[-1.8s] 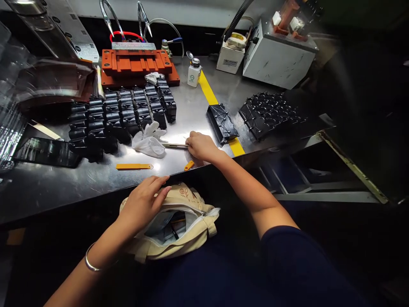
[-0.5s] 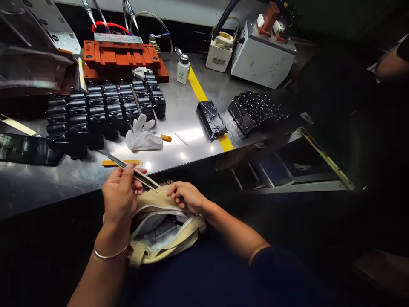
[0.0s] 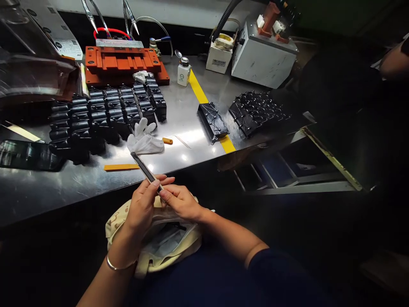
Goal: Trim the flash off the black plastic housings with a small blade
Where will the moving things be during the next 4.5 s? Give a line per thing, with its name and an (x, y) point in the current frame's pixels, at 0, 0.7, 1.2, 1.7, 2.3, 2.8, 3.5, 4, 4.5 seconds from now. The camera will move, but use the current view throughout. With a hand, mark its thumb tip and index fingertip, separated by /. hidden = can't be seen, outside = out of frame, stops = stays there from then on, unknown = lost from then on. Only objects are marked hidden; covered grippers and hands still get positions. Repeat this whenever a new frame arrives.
silver metal blade holder: (146, 171) (146, 178) (84, 173) (113, 163) (91, 171) (98, 173) (96, 159) (123, 155) (124, 158)
orange utility knife: (121, 167) (121, 167) (121, 167) (127, 165) (103, 167) (119, 166) (115, 153) (137, 156) (136, 157)
thin steel blade: hidden hidden (160, 178) (163, 167) (132, 166) (138, 162) hidden hidden hidden
left hand: (161, 180)/(164, 178) (150, 166)/(150, 174) (69, 154)/(81, 164) (125, 169)/(125, 167) (112, 170)/(112, 166) (118, 171)/(116, 167) (115, 158)/(119, 160) (132, 157)/(132, 158) (130, 160)/(132, 160)
right hand: (159, 191)/(164, 205) (163, 186)/(165, 195) (173, 179)/(173, 185) (175, 170)/(172, 176) (154, 169)/(162, 180) (149, 161)/(162, 169) (159, 144)/(157, 147) (201, 123)/(204, 122) (203, 136)/(205, 134)

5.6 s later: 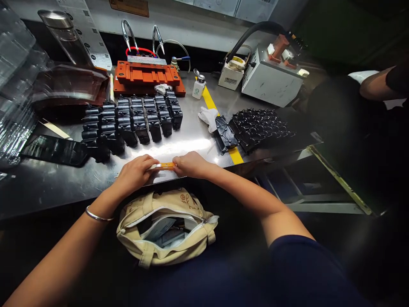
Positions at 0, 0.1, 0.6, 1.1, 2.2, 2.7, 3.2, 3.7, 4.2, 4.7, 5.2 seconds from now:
silver metal blade holder: (153, 167) (155, 166) (146, 159) (163, 171) (171, 184) (172, 185) (163, 166) (151, 158) stops
thin steel blade: (200, 150) (200, 150) (200, 150) (200, 150) (195, 219) (192, 216) (177, 172) hidden hidden hidden hidden
left hand: (157, 168)/(160, 165) (159, 170)/(160, 165) (152, 157)/(153, 153) (155, 156)/(167, 164) (165, 169)/(172, 172) (167, 169)/(173, 173) (155, 158)/(161, 159) (145, 154)/(148, 155) stops
right hand: (174, 167)/(177, 164) (171, 167)/(175, 163) (196, 151)/(195, 151) (203, 174)/(204, 166) (201, 229)/(200, 232) (202, 226)/(196, 227) (190, 178)/(185, 176) (190, 165)/(186, 158) (185, 163)/(180, 160) (179, 165)/(180, 165) (179, 163)/(178, 164)

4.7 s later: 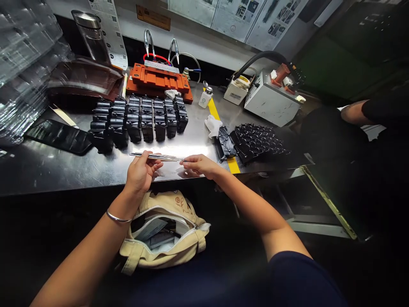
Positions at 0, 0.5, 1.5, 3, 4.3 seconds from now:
left hand: (147, 152)/(150, 153) (148, 152)/(150, 154) (162, 159)/(162, 157) (151, 150)/(148, 154) unknown
right hand: (179, 166)/(180, 167) (180, 164)/(178, 165) (180, 168)/(176, 174) (174, 155)/(179, 152) (172, 161)/(174, 161)

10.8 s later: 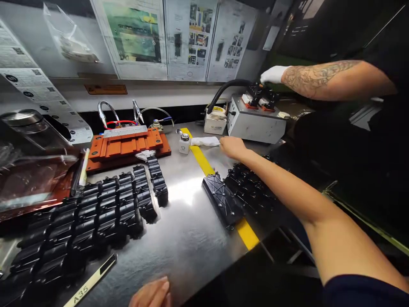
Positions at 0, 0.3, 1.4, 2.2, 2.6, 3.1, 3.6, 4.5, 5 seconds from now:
silver metal blade holder: (91, 282) (91, 282) (91, 282) (91, 282) (91, 282) (73, 294) (192, 248) (208, 233) (216, 301)
white fabric glove: (206, 142) (201, 143) outside outside outside hidden hidden hidden hidden
black ribbed plastic housing: (222, 200) (222, 200) (222, 200) (222, 200) (222, 200) (222, 200) (222, 200) (190, 227) (191, 267)
right hand: (224, 152)/(223, 150) (206, 152)/(209, 149) outside outside unknown

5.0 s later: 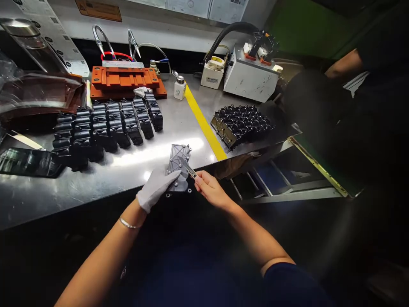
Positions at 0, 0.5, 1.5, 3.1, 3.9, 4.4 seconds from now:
silver metal blade holder: (191, 171) (172, 171) (177, 170) (183, 182) (181, 186) (175, 169)
black ribbed plastic housing: (178, 169) (151, 205) (152, 205) hidden (154, 203) (151, 204)
left hand: (183, 170)/(181, 170) (150, 208)/(150, 202) (150, 210)/(152, 203) unknown
right hand: (192, 176)/(193, 180) (175, 176)/(169, 173) (160, 171)/(171, 173) (167, 186)/(176, 189) (168, 185)/(176, 190) (161, 173)/(172, 175)

